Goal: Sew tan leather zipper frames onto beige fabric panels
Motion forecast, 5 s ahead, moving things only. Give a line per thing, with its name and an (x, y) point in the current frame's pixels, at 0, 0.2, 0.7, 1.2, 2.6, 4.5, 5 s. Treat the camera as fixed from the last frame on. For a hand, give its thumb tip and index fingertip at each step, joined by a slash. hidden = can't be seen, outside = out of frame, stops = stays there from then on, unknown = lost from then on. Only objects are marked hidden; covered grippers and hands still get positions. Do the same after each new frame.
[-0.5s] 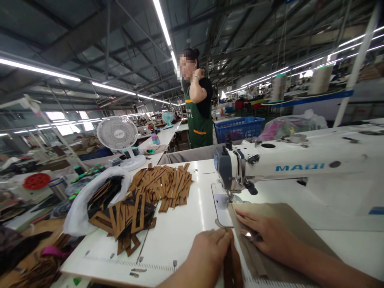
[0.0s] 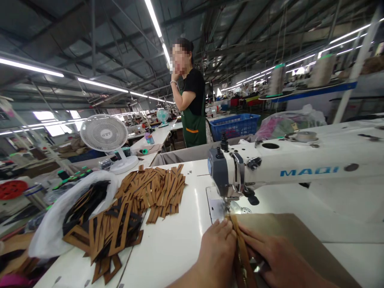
beige fabric panel: (288, 254) (280, 248) (279, 243) hidden (297, 265) hidden hidden
brown zipper strip: (243, 258) (241, 251) (241, 246) (241, 244) (247, 260) (243, 254) (244, 259)
left hand: (234, 240)/(237, 232) (235, 238)/(237, 229) (237, 238)/(237, 231) (237, 237)/(237, 228) outside/(242, 228) outside/(237, 226) (138, 253)/(136, 223)

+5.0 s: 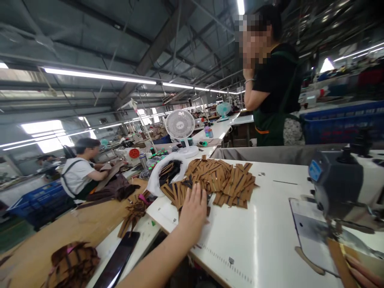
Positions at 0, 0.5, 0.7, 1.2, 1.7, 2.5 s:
tan leather zipper frame: hidden (261, 243) (265, 249) (260, 247) (259, 247) (265, 263)
black zipper frame: hidden (259, 233) (269, 238) stops
left hand: (209, 215)/(208, 194) (263, 275)/(266, 255) outside/(269, 237) (263, 242)/(249, 217) (263, 242)/(251, 215) (258, 215)/(251, 222)

